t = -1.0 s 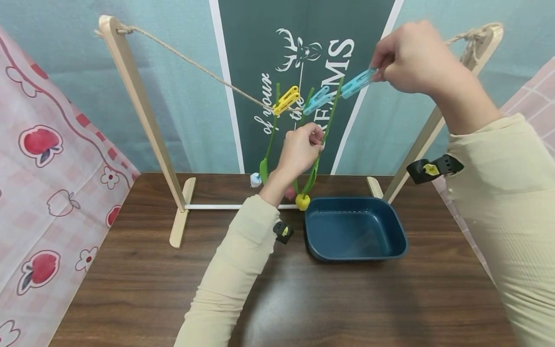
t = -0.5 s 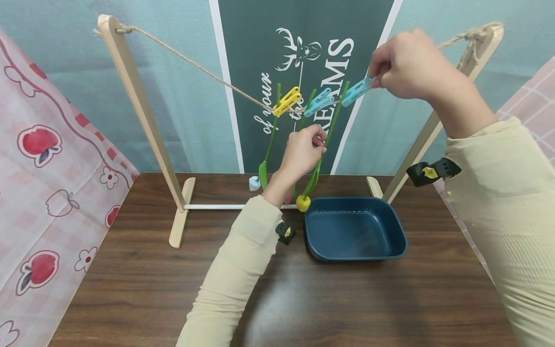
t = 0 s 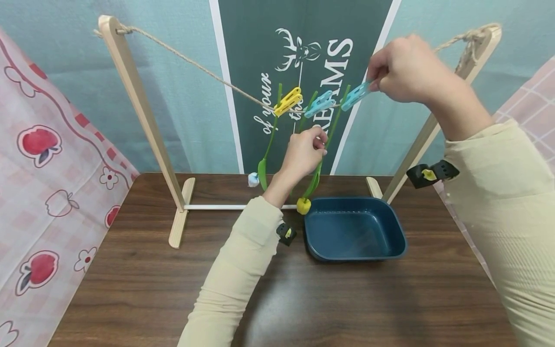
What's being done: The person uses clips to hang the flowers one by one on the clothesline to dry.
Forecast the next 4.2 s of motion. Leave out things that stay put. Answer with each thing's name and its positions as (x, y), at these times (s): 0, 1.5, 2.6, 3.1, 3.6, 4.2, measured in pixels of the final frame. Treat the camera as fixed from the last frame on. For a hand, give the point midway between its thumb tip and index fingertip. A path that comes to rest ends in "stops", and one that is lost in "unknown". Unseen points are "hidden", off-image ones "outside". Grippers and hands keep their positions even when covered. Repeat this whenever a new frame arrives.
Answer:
left hand: (333, 145) (332, 146) (325, 152) (321, 157) (315, 164) (305, 170)
right hand: (381, 78) (380, 79) (384, 106) (377, 124) (375, 141) (371, 165)

